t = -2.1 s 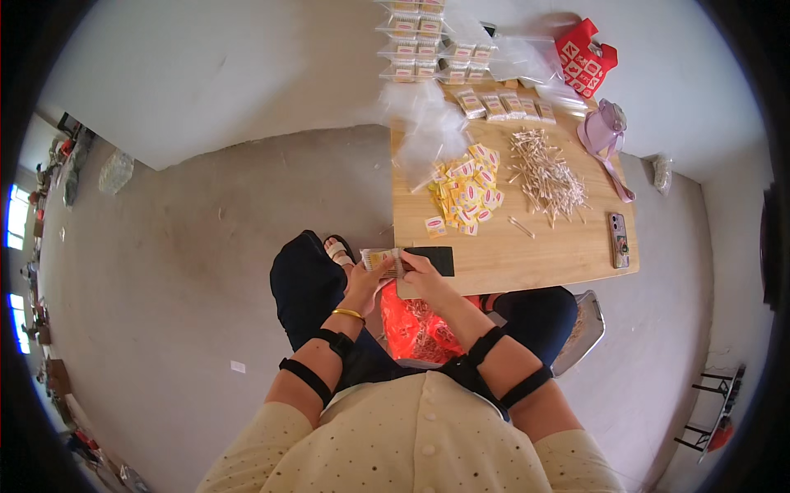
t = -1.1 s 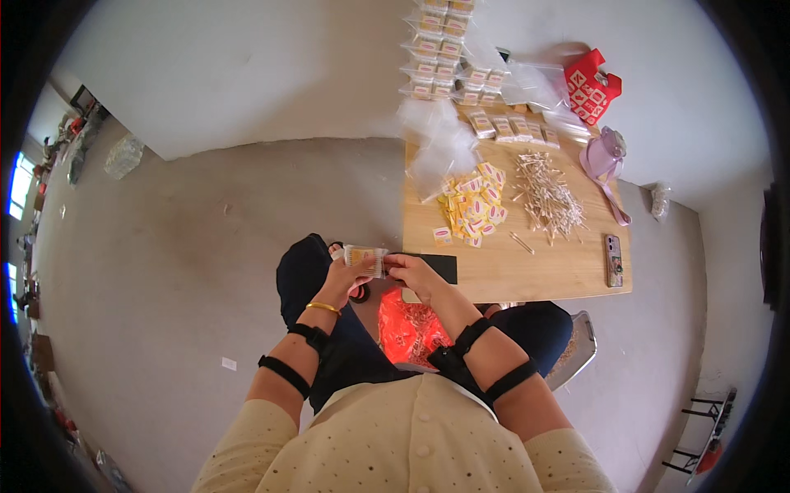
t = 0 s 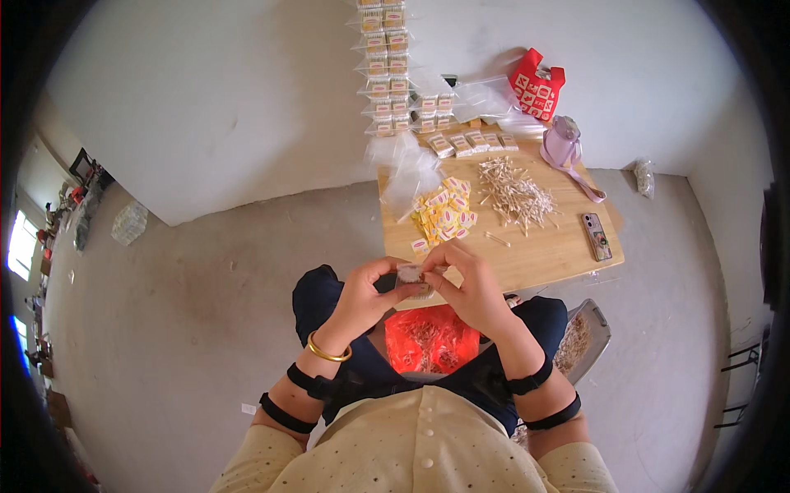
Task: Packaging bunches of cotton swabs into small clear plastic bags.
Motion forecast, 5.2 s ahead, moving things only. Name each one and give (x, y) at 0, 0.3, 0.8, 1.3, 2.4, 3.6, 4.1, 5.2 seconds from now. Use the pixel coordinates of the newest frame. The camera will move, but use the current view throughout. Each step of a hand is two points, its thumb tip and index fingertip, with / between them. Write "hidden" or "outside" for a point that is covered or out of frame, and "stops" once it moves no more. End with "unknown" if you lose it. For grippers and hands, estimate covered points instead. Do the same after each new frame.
filled clear packet of cotton swabs with yellow label: (412, 279) (433, 295) (439, 298) (432, 293) (424, 276) (417, 285) (416, 281) (444, 291)
left hand: (417, 290)/(415, 271) (424, 303)/(426, 286) (432, 307)/(431, 292) (421, 292)/(424, 284) (419, 272)/(414, 275) (422, 293)/(422, 273) (421, 290)/(422, 272) (433, 268)/(445, 278)
right hand: (431, 278)/(430, 267) (445, 302)/(442, 282) (452, 302)/(447, 288) (450, 286)/(444, 281) (430, 273)/(436, 274) (428, 284)/(432, 285) (420, 285)/(427, 278) (466, 262)/(460, 278)

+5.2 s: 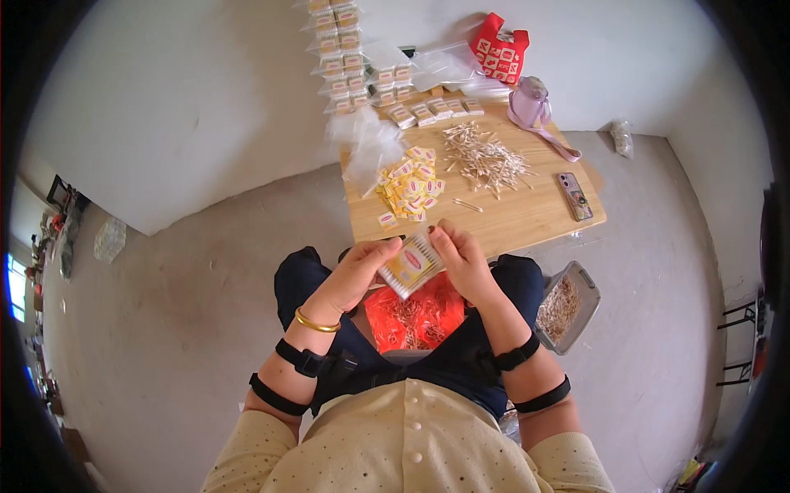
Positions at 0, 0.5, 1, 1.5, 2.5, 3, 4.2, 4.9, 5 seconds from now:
filled clear packet of cotton swabs with yellow label: (411, 264) (417, 238) (427, 287) (395, 252) (406, 233) (413, 232) (398, 289) (403, 214) (405, 209)
left hand: (395, 240)/(410, 250) (431, 234)/(403, 190) (433, 277)/(438, 243) (423, 259)/(416, 236) (356, 239)/(370, 246) (356, 243)/(366, 249) (398, 273)/(398, 238) (405, 240)/(395, 232) (408, 244)/(398, 235)
right hand: (431, 230)/(427, 248) (465, 217)/(440, 216) (453, 250)/(446, 238) (442, 234)/(434, 228) (426, 221)/(436, 232) (426, 223)/(438, 232) (405, 238)/(402, 219) (416, 235)/(406, 231) (417, 237)/(410, 238)

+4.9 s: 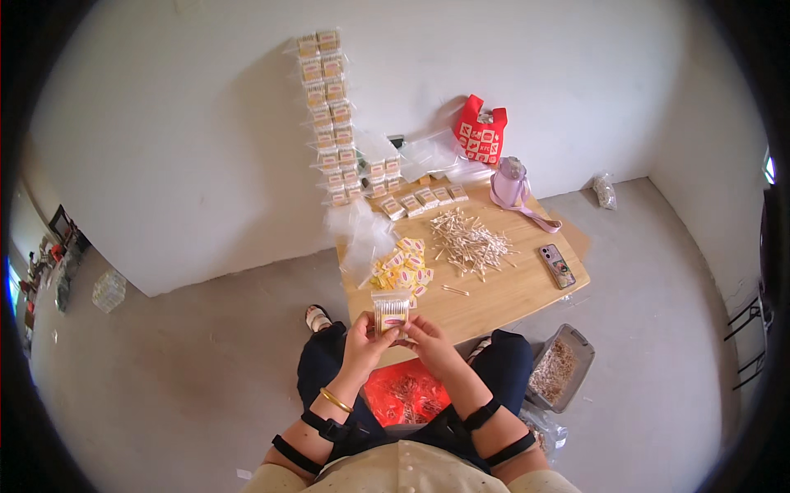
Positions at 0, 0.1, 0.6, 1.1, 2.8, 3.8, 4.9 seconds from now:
filled clear packet of cotton swabs with yellow label: (391, 312) (395, 312) (470, 199) (460, 194) stops
empty small clear plastic bag: hidden hidden hidden hidden (349, 350) (330, 360) (355, 344)
left hand: (397, 327)/(388, 320) (399, 331)/(390, 322) (358, 330)/(355, 326) (337, 291)/(330, 292) (348, 341)/(350, 347) (347, 374)/(337, 350) (358, 360)/(346, 333)
right hand: (406, 323)/(398, 319) (408, 323)/(402, 324) (477, 209)/(476, 209) (464, 200)/(461, 198) (360, 351)/(366, 348) (361, 362)/(363, 360) (394, 367)/(396, 371)

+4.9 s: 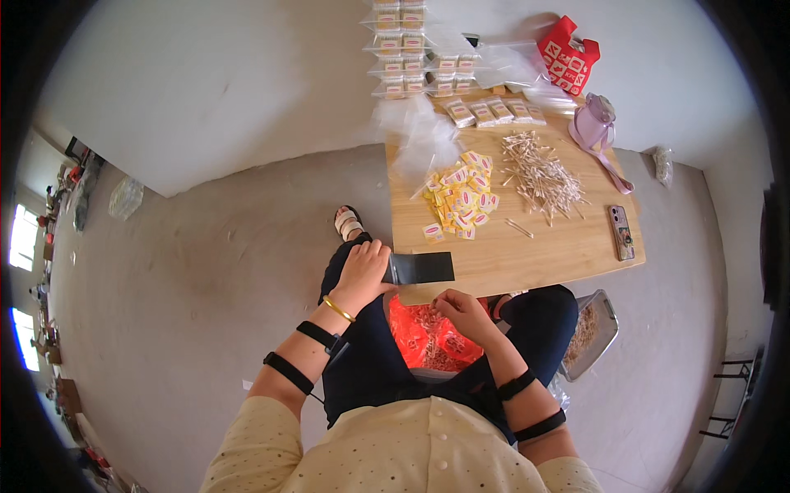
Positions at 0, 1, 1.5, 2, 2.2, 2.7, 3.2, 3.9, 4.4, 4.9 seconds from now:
left hand: (394, 287)/(385, 253) (423, 267)/(415, 241) (503, 279)/(504, 240) stops
right hand: (435, 304)/(435, 308) (523, 238)/(530, 229) (527, 227)/(531, 222) (526, 222)/(530, 222) (526, 232)/(530, 234) (524, 241)/(528, 239) (518, 237)/(523, 231) (510, 209)/(509, 202) (505, 192)/(507, 190) (515, 224)/(518, 223)

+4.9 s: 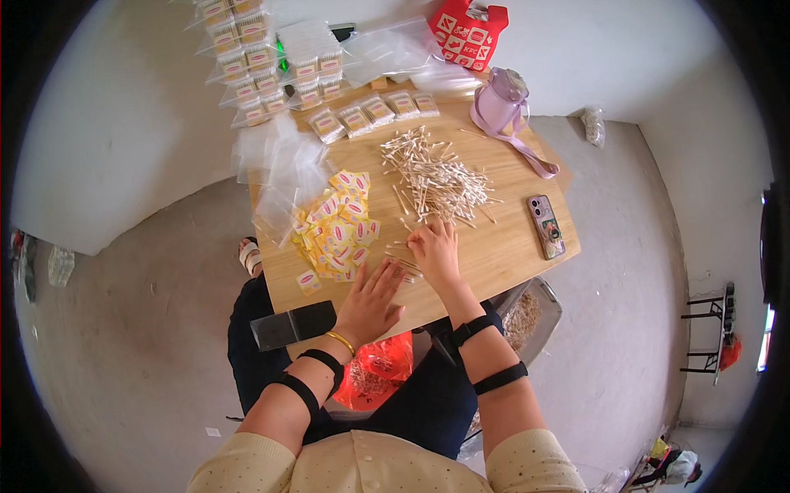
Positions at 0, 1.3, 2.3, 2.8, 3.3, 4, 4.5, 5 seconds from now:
small bunch of cotton swabs: (402, 264) (402, 267) (408, 266) (405, 273) (403, 275) (399, 277) (386, 270) (399, 278)
left hand: (401, 309)/(402, 271) (399, 309)/(399, 270) (399, 305)/(398, 262) (407, 297)/(404, 252) unknown
right hand: (411, 243)/(414, 241) (418, 253)/(420, 250) (438, 253)/(436, 247) (445, 267)/(450, 251) (440, 271)/(449, 250) (443, 267)/(451, 250) (397, 256)/(400, 236) (445, 265)/(442, 253)

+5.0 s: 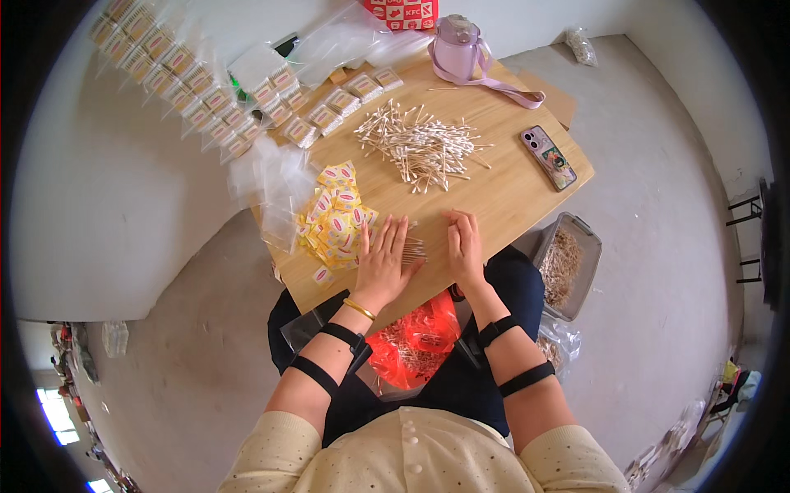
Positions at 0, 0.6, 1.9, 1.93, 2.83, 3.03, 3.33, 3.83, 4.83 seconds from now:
left hand: (422, 260)/(402, 217) (412, 286)/(396, 242) (406, 276)/(379, 235) (407, 276)/(380, 235) (393, 270)/(367, 231) (392, 290)/(379, 257) (391, 290)/(379, 261) stops
right hand: (453, 225)/(447, 215) (435, 243)/(432, 228) (405, 277)/(426, 233) (403, 278)/(424, 233) (411, 292)/(418, 251) (407, 300)/(405, 265) (407, 297)/(403, 263) (407, 288)/(405, 256) (406, 274)/(408, 246)

